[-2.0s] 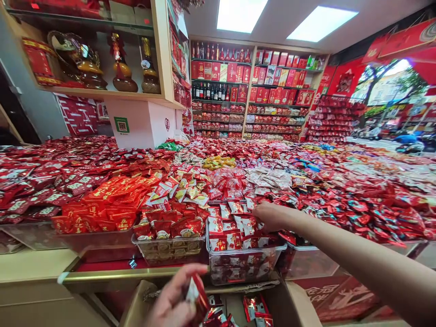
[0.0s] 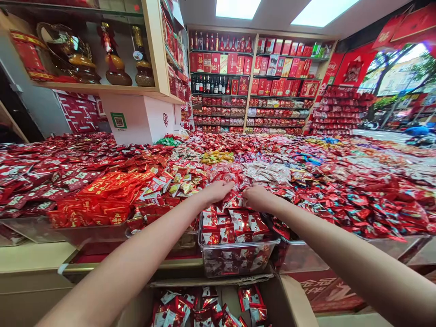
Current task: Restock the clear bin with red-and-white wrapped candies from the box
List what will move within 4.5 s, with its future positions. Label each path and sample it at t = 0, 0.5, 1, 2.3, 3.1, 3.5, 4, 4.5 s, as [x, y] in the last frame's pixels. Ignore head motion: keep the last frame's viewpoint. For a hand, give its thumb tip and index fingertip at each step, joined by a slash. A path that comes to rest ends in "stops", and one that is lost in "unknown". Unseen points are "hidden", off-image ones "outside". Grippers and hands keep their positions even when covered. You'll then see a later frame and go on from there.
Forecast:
red-and-white wrapped candy: [230, 193] [224, 190] [207, 176] [209, 192] hidden hidden hidden hidden
left hand: [239, 188]/[230, 196] [228, 186]/[228, 187] [209, 175]/[205, 172] [215, 191]/[211, 179] [248, 224]/[242, 213] [231, 199]/[231, 199] [214, 194]/[217, 194] [230, 209]/[232, 203]
right hand: [247, 201]/[245, 203] [227, 193]/[233, 197] [212, 217]/[216, 215] [245, 192]/[249, 193] [255, 219]/[258, 218] [252, 212]/[255, 214] [219, 217]/[219, 215] [244, 211]/[239, 213]

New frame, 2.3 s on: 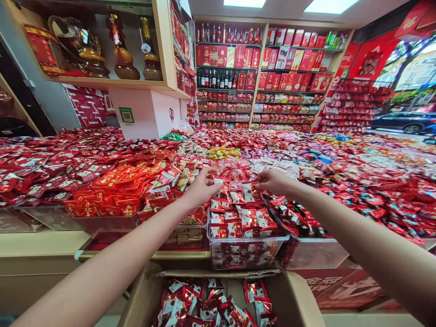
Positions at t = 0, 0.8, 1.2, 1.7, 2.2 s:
left hand: [225, 184]/[220, 172] [257, 219]/[250, 207] [240, 192]/[241, 193] [223, 188]/[226, 188] [239, 203]/[240, 197]
right hand: [254, 187]/[258, 188] [264, 213]/[267, 213] [261, 207]/[263, 209] [227, 211]/[226, 208] [252, 205]/[247, 208]

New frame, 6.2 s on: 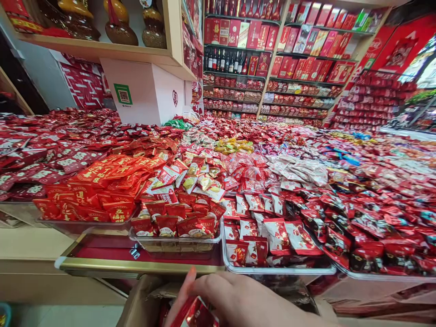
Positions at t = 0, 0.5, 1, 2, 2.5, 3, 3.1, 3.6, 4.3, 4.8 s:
red-and-white wrapped candy: [196, 314] [239, 213] hidden hidden hidden hidden hidden hidden hidden hidden
red-and-white wrapped candy: hidden hidden hidden outside outside outside [263, 232] [264, 200] [265, 201] hidden
right hand: outside/[183, 296] [248, 201]/[244, 198] [243, 214]/[239, 211] outside outside unknown

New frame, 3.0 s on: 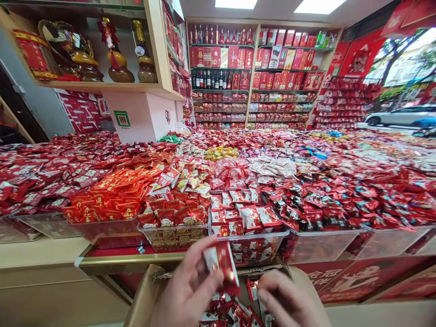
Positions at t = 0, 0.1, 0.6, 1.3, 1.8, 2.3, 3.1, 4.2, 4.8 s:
red-and-white wrapped candy: [221, 265] [228, 206] [243, 193] [245, 194] hidden hidden hidden hidden hidden
red-and-white wrapped candy: hidden hidden hidden hidden hidden hidden [225, 316] outside hidden
left hand: [221, 268]/[216, 239] [232, 222]/[232, 206] [248, 197]/[242, 187] [246, 199]/[242, 193] [223, 311]/[229, 306] [205, 302]/[206, 301] [228, 309]/[228, 299] outside/[219, 325] [191, 294]/[194, 294]

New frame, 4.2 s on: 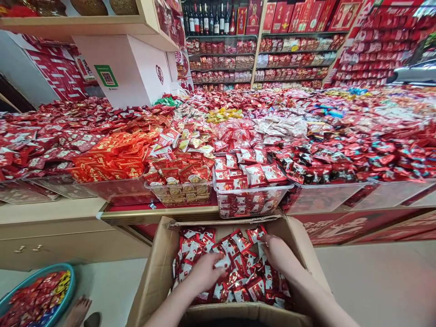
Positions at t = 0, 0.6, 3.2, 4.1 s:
left hand: [222, 269]/[222, 256] [198, 237]/[200, 237] [186, 242]/[192, 232] [191, 243]/[187, 251]
right hand: [265, 243]/[261, 245] [253, 241]/[243, 234] [240, 161]/[238, 164] [232, 166]/[233, 168]

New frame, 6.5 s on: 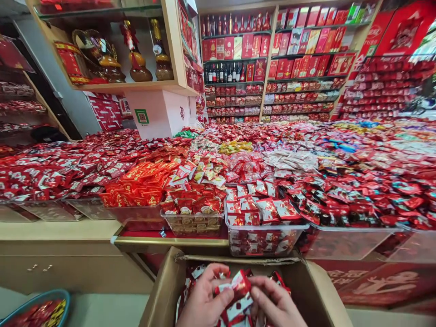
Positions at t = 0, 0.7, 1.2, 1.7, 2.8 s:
red-and-white wrapped candy: [234, 288] [249, 274] [250, 283] [244, 284] hidden
left hand: [235, 291]/[229, 276] [238, 267]/[246, 262] [246, 280]/[236, 253] [242, 286]/[232, 256] [210, 316]/[212, 282]

